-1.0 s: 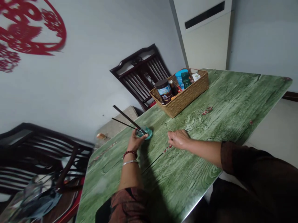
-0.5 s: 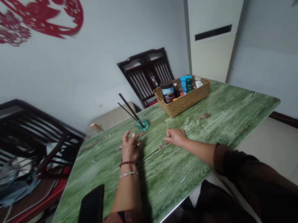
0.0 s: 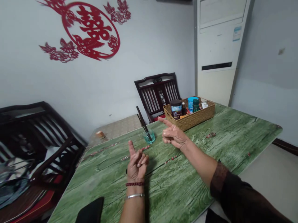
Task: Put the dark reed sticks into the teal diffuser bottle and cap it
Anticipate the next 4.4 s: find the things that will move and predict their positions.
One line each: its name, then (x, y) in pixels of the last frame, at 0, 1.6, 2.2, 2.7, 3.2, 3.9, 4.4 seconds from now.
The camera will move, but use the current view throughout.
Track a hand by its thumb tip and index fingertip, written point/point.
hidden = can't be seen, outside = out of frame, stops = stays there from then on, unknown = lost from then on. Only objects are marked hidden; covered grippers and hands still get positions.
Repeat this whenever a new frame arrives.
teal glass diffuser bottle: (150, 138) (161, 163) stops
silver ring cap: hidden (130, 172) (132, 169) (140, 156) (155, 156) (159, 155) (160, 156)
bunch of dark reed sticks: (143, 123) (148, 137) (167, 123) (196, 142) (196, 138) (199, 137) (199, 137)
left hand: (141, 153)/(131, 140) (165, 161)/(160, 150) (139, 168)/(137, 161) (136, 157)/(138, 148) (157, 161)/(150, 156) (160, 162)/(156, 154) (162, 162)/(154, 150)
right hand: (163, 136)/(158, 120) (143, 152)/(147, 136) (151, 122)/(151, 127) (189, 143)/(191, 140) (190, 139)/(191, 135) (160, 174)/(158, 156) (160, 174)/(157, 157)

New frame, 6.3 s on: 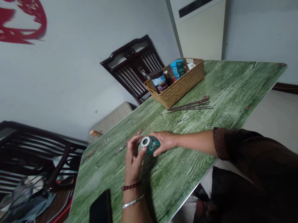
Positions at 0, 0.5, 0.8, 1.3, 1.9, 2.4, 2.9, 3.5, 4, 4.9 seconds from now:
left hand: (147, 147)/(140, 137) (149, 148)/(138, 134) (149, 147)/(139, 133) (153, 145)/(141, 133) (148, 144)/(141, 134) (109, 178)/(118, 183) (141, 169)/(137, 182) (143, 157)/(135, 150) (147, 145)/(147, 132) (125, 147)/(131, 133)
right hand: (153, 158)/(150, 141) (155, 158)/(149, 141) (154, 158)/(149, 141) (154, 157)/(150, 140) (152, 153)/(146, 134) (154, 117)/(167, 121) (170, 139)/(183, 139) (162, 150)/(163, 136) (154, 154)/(147, 135) (153, 155)/(149, 136)

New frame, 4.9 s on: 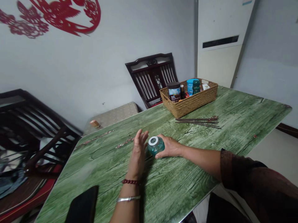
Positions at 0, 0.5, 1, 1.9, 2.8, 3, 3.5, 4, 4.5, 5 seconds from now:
silver ring cap: (153, 141) (152, 139) (127, 153) (128, 155) stops
dark reed stick: hidden hidden hidden hidden (174, 98) (155, 117) (144, 122) (148, 121) stops
left hand: (135, 142)/(142, 131) (155, 144)/(147, 132) (133, 153)/(130, 149) (165, 148)/(156, 136) (165, 149)/(158, 136) stops
right hand: (155, 159)/(154, 139) (155, 159)/(155, 139) (155, 159)/(155, 140) (195, 121)/(195, 118) (171, 108)/(173, 108) (153, 115)/(159, 114) (184, 117)/(183, 119) (195, 123)/(195, 122) (192, 122)/(189, 122) (154, 114)/(158, 111)

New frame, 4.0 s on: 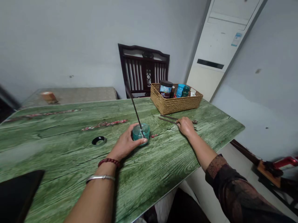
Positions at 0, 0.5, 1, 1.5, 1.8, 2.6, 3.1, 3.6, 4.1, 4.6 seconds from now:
dark reed stick: hidden hidden (155, 94) (144, 108) stops
dark reed stick: hidden hidden hidden hidden hidden (174, 116) (164, 95) (138, 110) hidden hidden
right hand: (178, 124)/(177, 123) (176, 122)/(173, 122) (150, 99)/(154, 99) (155, 115)/(156, 115) (182, 120)/(180, 121) (176, 120)/(174, 118) (160, 100)/(163, 100) (150, 113)/(150, 112) (182, 120)/(181, 117) (177, 124)/(177, 123)

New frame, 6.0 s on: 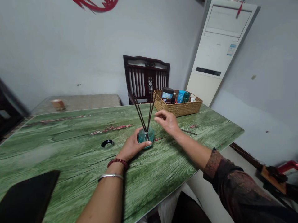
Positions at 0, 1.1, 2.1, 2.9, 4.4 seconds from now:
dark reed stick: (151, 111) (157, 113) (158, 115) (158, 114) hidden
dark reed stick: hidden (177, 129) (176, 106) (149, 112) hidden
dark reed stick: hidden hidden (181, 131) hidden (161, 103)
right hand: (155, 117)/(156, 117) (178, 130)/(178, 130) (174, 110)/(174, 110) (162, 118)/(160, 118) (156, 109)/(160, 108)

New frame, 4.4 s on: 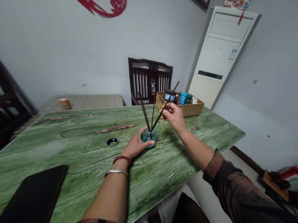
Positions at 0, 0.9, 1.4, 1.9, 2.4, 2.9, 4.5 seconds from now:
teal glass diffuser bottle: (149, 138) (149, 134) (150, 133) (143, 122) (143, 116) (143, 116) (144, 125)
bunch of dark reed sticks: hidden (146, 113) (145, 109) (139, 100) (138, 98) (138, 98) (138, 102)
left hand: (154, 142)/(149, 129) (153, 138)/(146, 129) (154, 136)/(146, 126) (146, 124)/(140, 117) (142, 118)/(132, 112) (132, 121)/(122, 108) (147, 121)/(143, 113)
right hand: (160, 110)/(164, 109) (163, 129)/(161, 128) (163, 128)/(161, 129) (162, 129)/(160, 130) (162, 129)/(160, 130) (167, 110)/(163, 100) (136, 109)/(135, 111)

